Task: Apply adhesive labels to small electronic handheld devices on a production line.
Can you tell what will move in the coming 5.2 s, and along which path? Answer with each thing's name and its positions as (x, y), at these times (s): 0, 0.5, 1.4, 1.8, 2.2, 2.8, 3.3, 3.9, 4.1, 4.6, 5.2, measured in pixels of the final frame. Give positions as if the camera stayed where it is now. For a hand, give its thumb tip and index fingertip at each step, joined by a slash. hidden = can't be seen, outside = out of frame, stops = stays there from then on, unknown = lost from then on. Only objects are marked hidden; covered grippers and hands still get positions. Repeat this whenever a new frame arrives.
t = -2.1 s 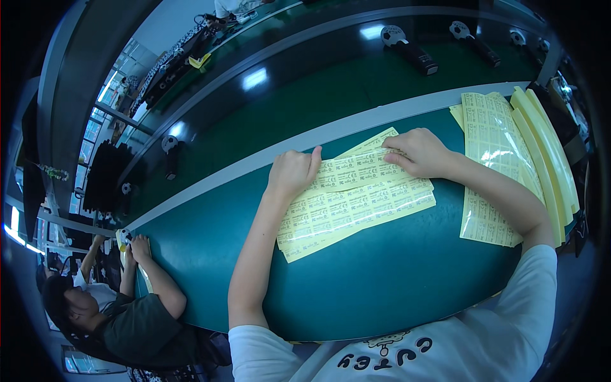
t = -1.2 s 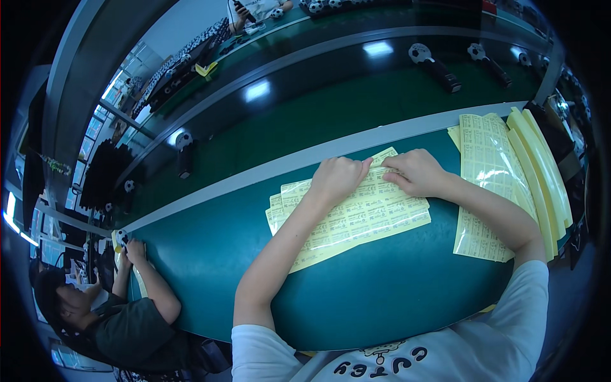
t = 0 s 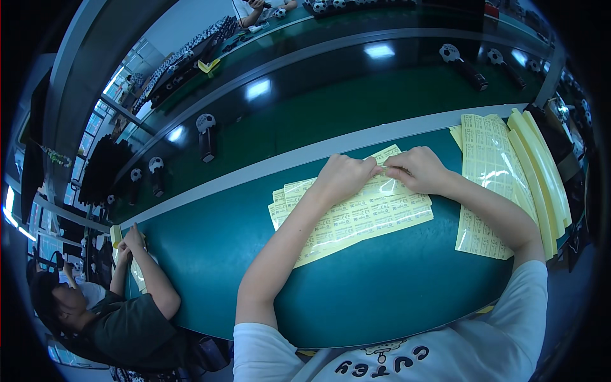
narrow yellow label backing strip: (374, 181) (377, 183) (383, 184) (382, 183) (385, 178) (390, 178) stops
small clear printed label: hidden hidden (392, 166) (392, 166) (390, 160) (395, 125) (346, 106) (308, 103) (315, 101) (331, 96) (356, 89)
left hand: (379, 171)/(365, 172) (377, 169)/(367, 171) (383, 176)/(368, 171) (382, 175)/(367, 171) (384, 174)/(369, 169) (389, 175)/(375, 166) stops
right hand: (388, 173)/(391, 172) (389, 174)/(389, 169) (395, 168)/(387, 161) (394, 168)/(388, 160) (397, 166)/(392, 162) (408, 122)/(404, 118) (359, 97)/(360, 94) (321, 94)/(325, 94) (329, 93)/(331, 92) (346, 87)/(349, 87) (372, 83)/(373, 81)

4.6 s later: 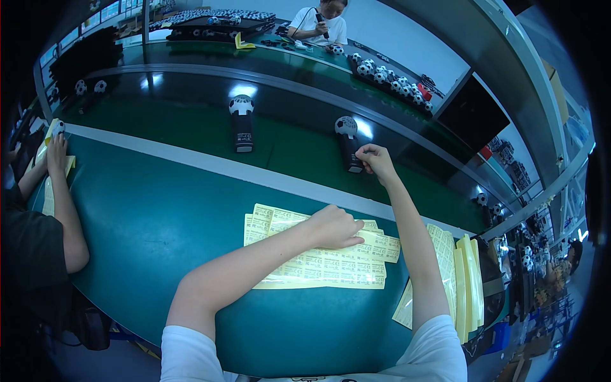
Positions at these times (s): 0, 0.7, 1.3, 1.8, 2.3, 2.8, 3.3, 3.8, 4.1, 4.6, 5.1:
small clear printed label: (354, 157) (377, 164) (490, 213) stops
right hand: (357, 153)/(358, 155) (375, 162)/(377, 161) (406, 171)/(402, 168) (390, 232)/(386, 229) (388, 232)/(386, 228) (389, 234)/(387, 229) (389, 234)/(387, 230) (389, 234)/(389, 232) stops

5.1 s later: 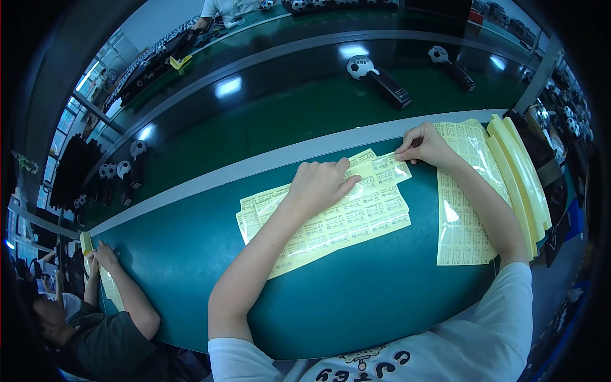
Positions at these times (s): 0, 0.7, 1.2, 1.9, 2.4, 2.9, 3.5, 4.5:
small clear printed label: (396, 158) (396, 158) (394, 151) (406, 122) (412, 123) (405, 129) (401, 133) (408, 129)
right hand: (397, 157)/(400, 156) (398, 157)/(398, 152) (397, 151)/(396, 148) (412, 117)/(411, 115) (407, 123)/(407, 121) (403, 128)/(406, 125) stops

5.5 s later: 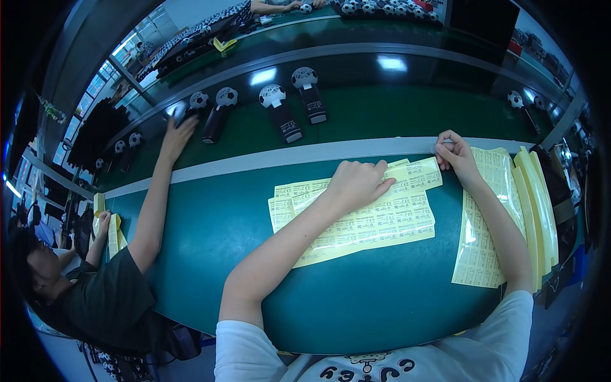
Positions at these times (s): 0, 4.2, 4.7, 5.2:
small clear printed label: (443, 146) hidden (428, 123) (386, 92)

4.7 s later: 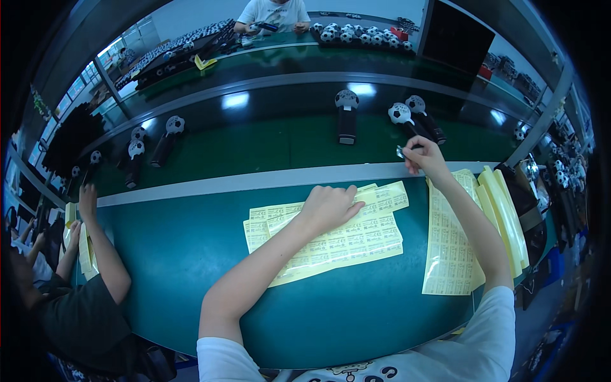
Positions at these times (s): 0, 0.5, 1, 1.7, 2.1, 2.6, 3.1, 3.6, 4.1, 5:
small clear printed label: (401, 152) (362, 122) (381, 122) (408, 125) (490, 139) stops
small clear printed label: hidden hidden hidden hidden hidden hidden (382, 193) (381, 193) (381, 194) (386, 144)
right hand: (403, 150)/(407, 151) (367, 124)/(371, 126) (382, 126)/(386, 128) (403, 127)/(407, 126) (415, 130)/(427, 126) (388, 192)/(382, 186) (388, 192)/(386, 188) (387, 191)/(384, 184) (386, 194)/(384, 189) (388, 141)/(392, 143)

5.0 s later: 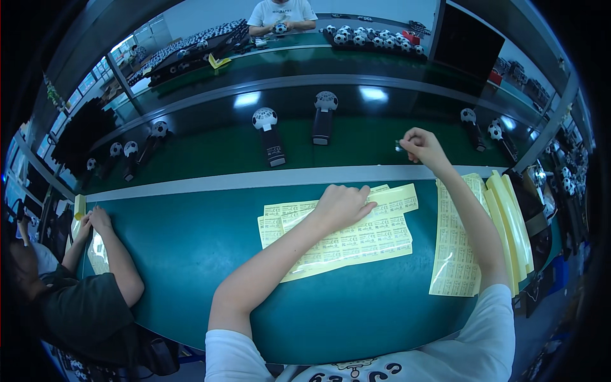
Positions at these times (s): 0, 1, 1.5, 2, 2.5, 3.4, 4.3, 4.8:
small clear printed label: (399, 146) (355, 126) (373, 126) (389, 128) (458, 136) stops
small clear printed label: hidden hidden hidden hidden hidden (389, 186) (396, 173) (397, 178)
right hand: (401, 143)/(405, 145) (359, 123)/(365, 126) (376, 124)/(381, 126) (391, 125)/(397, 128) (416, 125)/(426, 118) (393, 187)/(392, 183) (399, 175)/(398, 171) (398, 176)/(398, 174)

